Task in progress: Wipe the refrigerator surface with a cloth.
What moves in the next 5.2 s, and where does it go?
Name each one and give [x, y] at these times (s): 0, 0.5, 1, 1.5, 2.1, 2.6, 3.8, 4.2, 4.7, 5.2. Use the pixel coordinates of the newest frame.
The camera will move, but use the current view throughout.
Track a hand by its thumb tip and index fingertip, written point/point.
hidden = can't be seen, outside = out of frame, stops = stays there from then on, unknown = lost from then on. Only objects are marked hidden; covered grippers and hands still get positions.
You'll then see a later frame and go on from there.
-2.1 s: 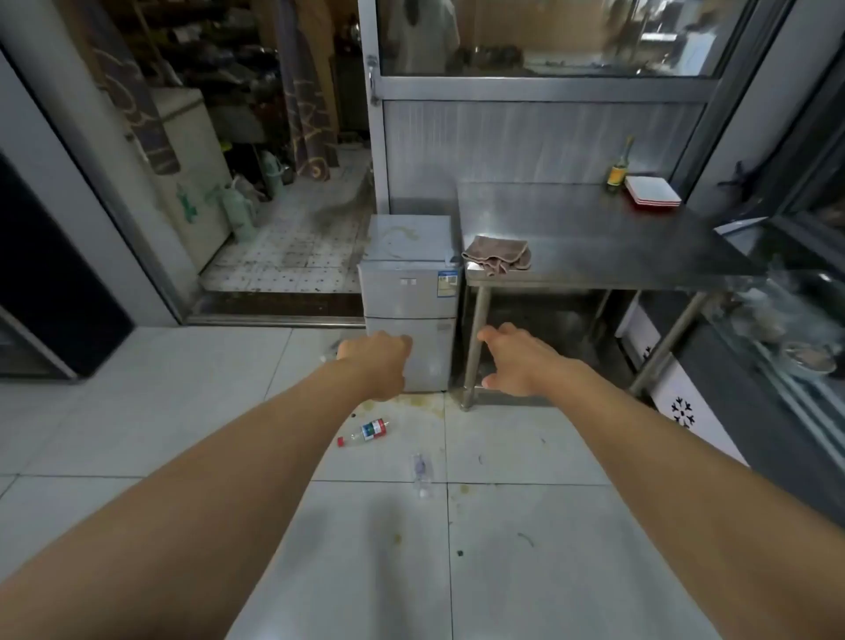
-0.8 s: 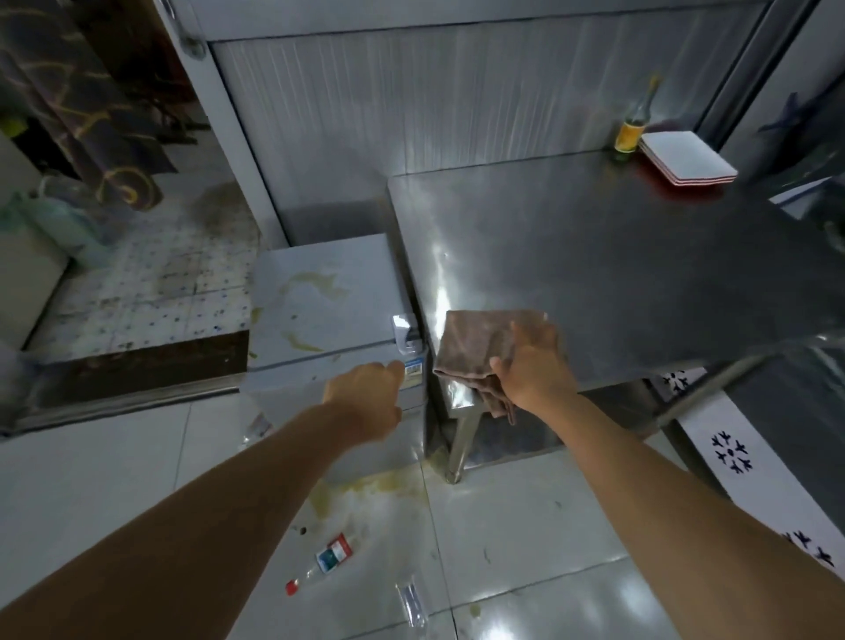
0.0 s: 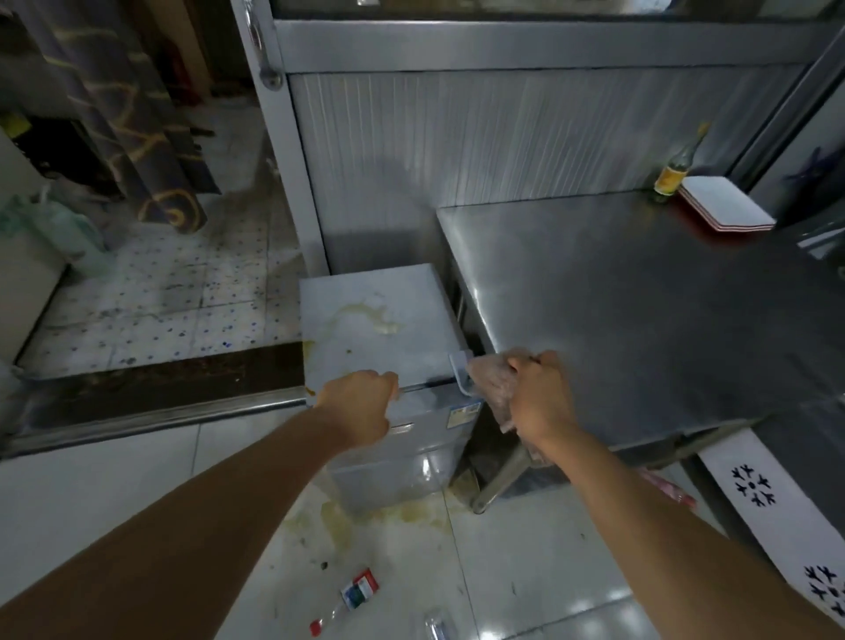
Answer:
brown cloth: [502, 383] [423, 379] [410, 338] [399, 324] [400, 357] [419, 374] [420, 283] [406, 284] [360, 291] [332, 294]
left hand: [387, 411]/[393, 383] [305, 389]/[316, 361] [370, 321]/[371, 313] [379, 304]/[390, 290] [370, 313]/[356, 307] [379, 326]/[393, 312] [353, 287]/[369, 275] [316, 288]/[331, 272] [281, 289]/[289, 277] [261, 295]/[271, 281]
right hand: [511, 381]/[510, 359] [429, 384]/[431, 355] [420, 335]/[422, 308] [402, 327]/[419, 289] [418, 340]/[435, 321] [382, 363]/[411, 351] [401, 278]/[416, 261] [384, 278]/[392, 267] [342, 274]/[350, 272] [293, 302]/[296, 280]

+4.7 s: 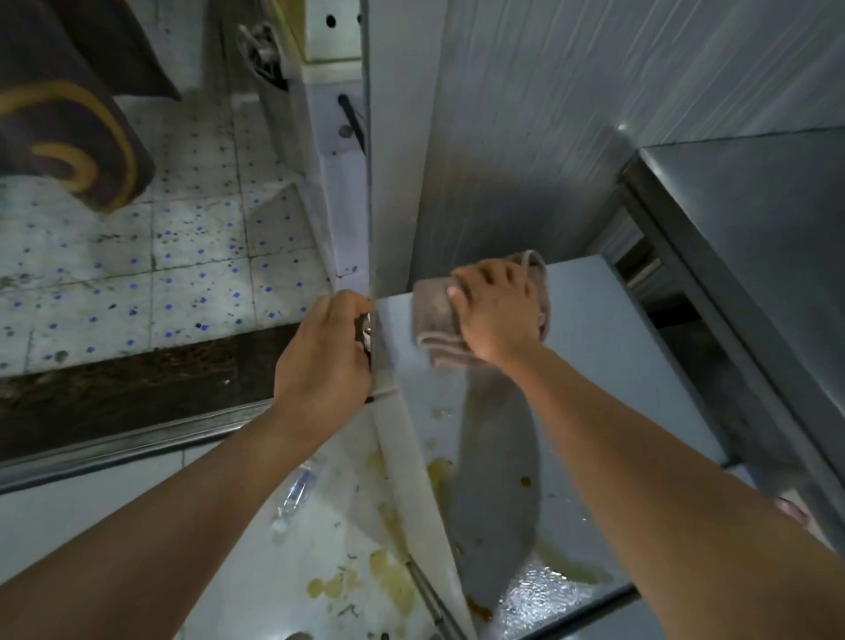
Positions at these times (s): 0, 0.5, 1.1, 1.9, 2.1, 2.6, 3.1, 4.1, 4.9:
brown cloth: [475, 309] [429, 323] [597, 338] [640, 439] [633, 404] [586, 293] [694, 484] [722, 591] [713, 503]
left hand: [357, 341]/[369, 310] [314, 359]/[330, 323] [422, 362]/[447, 319] [514, 362]/[526, 331] [518, 351]/[533, 310] [516, 352]/[526, 315] [515, 401]/[536, 369] [560, 464]/[592, 436] [473, 425]/[517, 391]
right hand: [454, 284]/[459, 273] [365, 348]/[363, 299] [564, 326]/[593, 288] [600, 426]/[625, 381] [589, 387]/[617, 340] [568, 284]/[587, 250] [666, 476]/[696, 429] [716, 594]/[734, 550] [671, 466]/[703, 428]

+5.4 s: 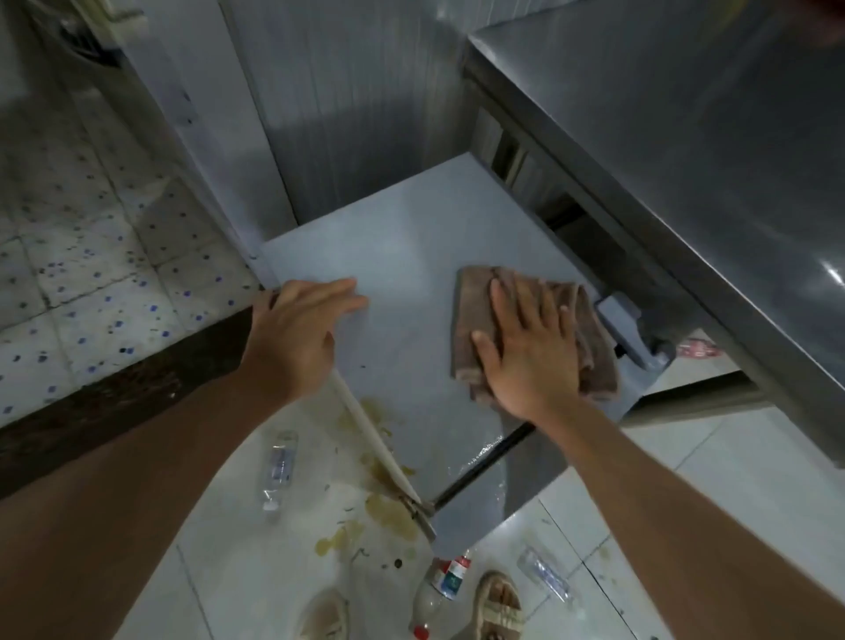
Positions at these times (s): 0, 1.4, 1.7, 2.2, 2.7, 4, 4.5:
brown cloth: [526, 335] [364, 318] [451, 456] [585, 374] [562, 443] [486, 506] [579, 434]
left hand: [319, 332]/[363, 298] [241, 369]/[265, 313] [312, 399]/[338, 335] [360, 440]/[398, 391] [430, 441]/[469, 403] [400, 477]/[427, 436] [511, 463]/[528, 418]
right hand: [477, 326]/[500, 278] [312, 345]/[305, 276] [407, 492]/[389, 423] [560, 364]/[574, 317] [548, 444]/[548, 394] [462, 534]/[459, 476] [560, 441]/[595, 395]

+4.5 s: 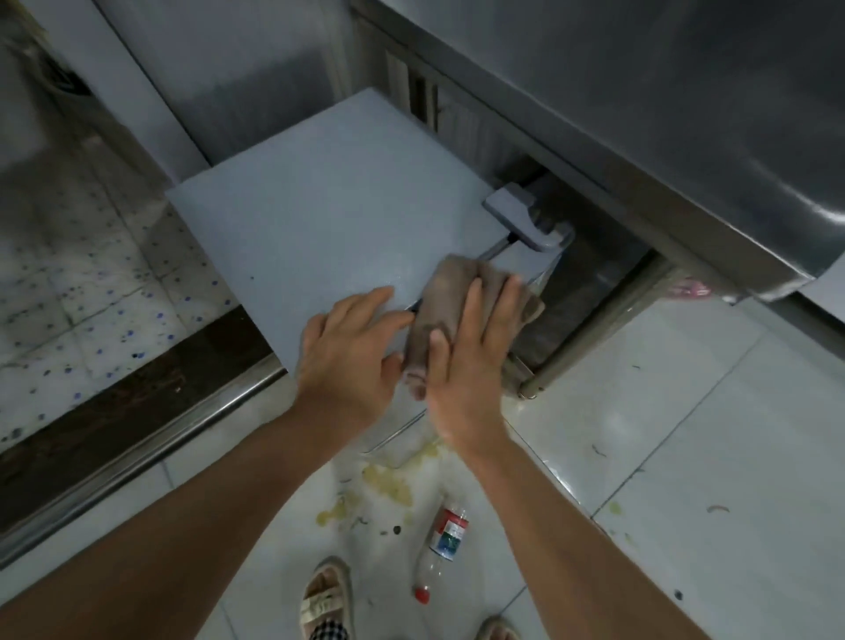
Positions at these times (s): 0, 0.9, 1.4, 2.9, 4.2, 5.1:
brown cloth: [462, 314] [447, 272] [479, 164] [448, 165] [220, 207] [329, 316]
left hand: [396, 350]/[413, 306] [416, 241]/[420, 256] [414, 127]/[386, 83] [306, 193]/[284, 171] [165, 287]/[167, 255] [249, 322]/[229, 268]
right hand: [435, 317]/[480, 277] [445, 277]/[428, 209] [512, 183]/[552, 150] [429, 190]/[426, 136] [202, 232]/[173, 225] [329, 357]/[290, 322]

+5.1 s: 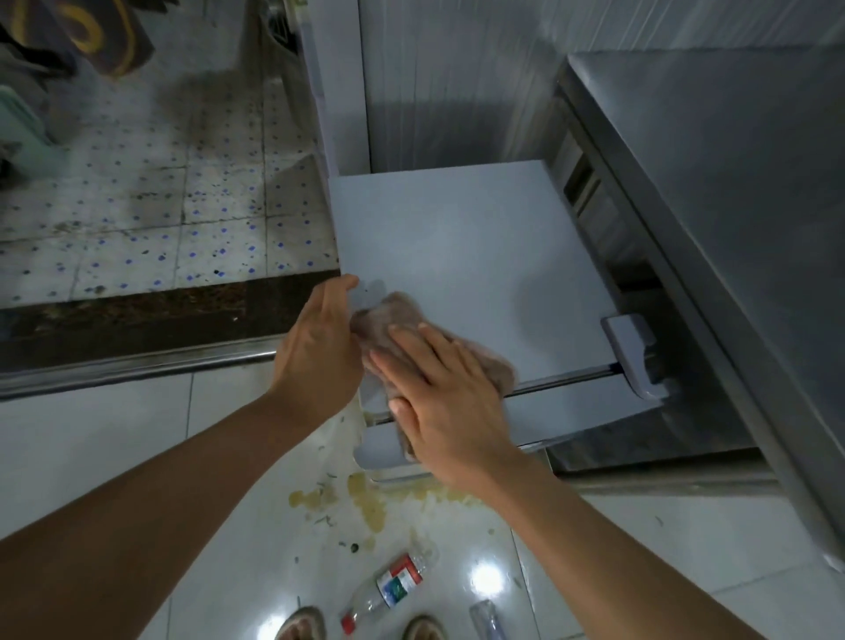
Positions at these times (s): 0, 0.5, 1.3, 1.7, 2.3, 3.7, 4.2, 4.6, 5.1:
brown cloth: [416, 359] [479, 381] [592, 396] [588, 400] [595, 437] [466, 465] [497, 450] [541, 448] [385, 470]
left hand: [348, 331]/[355, 277] [336, 413]/[350, 348] [431, 471]/[454, 434] [461, 448]/[451, 435] [453, 451]/[460, 429] [385, 480]/[396, 462] [379, 485]/[368, 478] [365, 485]/[360, 472] [334, 502]/[319, 486]
right hand: [399, 396]/[381, 347] [445, 413]/[446, 357] [588, 432]/[585, 372] [585, 423]/[589, 389] [555, 453]/[589, 425] [440, 479]/[453, 462] [469, 453]/[494, 444] [508, 449]/[542, 439] [379, 487]/[358, 467]

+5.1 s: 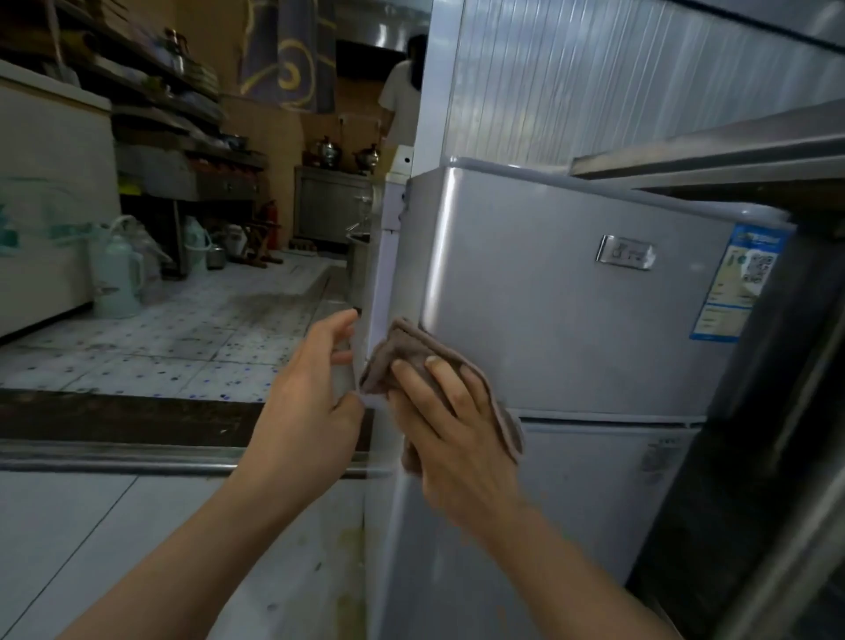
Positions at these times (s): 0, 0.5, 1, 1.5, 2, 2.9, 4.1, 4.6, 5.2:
brown cloth: [433, 385] [456, 303] [476, 198] [727, 239] [665, 239] [562, 308] [682, 439] [653, 445] [448, 395]
left hand: [359, 382]/[360, 301] [372, 339]/[372, 256] [405, 247]/[421, 141] [485, 253]/[517, 164] [491, 267]/[517, 172] [465, 399]/[484, 318] [459, 474]/[489, 405] [400, 483]/[410, 405] [367, 490]/[360, 417]
right hand: [417, 426]/[394, 375] [429, 338]/[403, 294] [456, 235]/[447, 163] [687, 247]/[717, 208] [639, 275]/[661, 221] [553, 350]/[552, 308] [656, 449]/[702, 412] [616, 466]/[653, 430] [427, 426]/[408, 387]

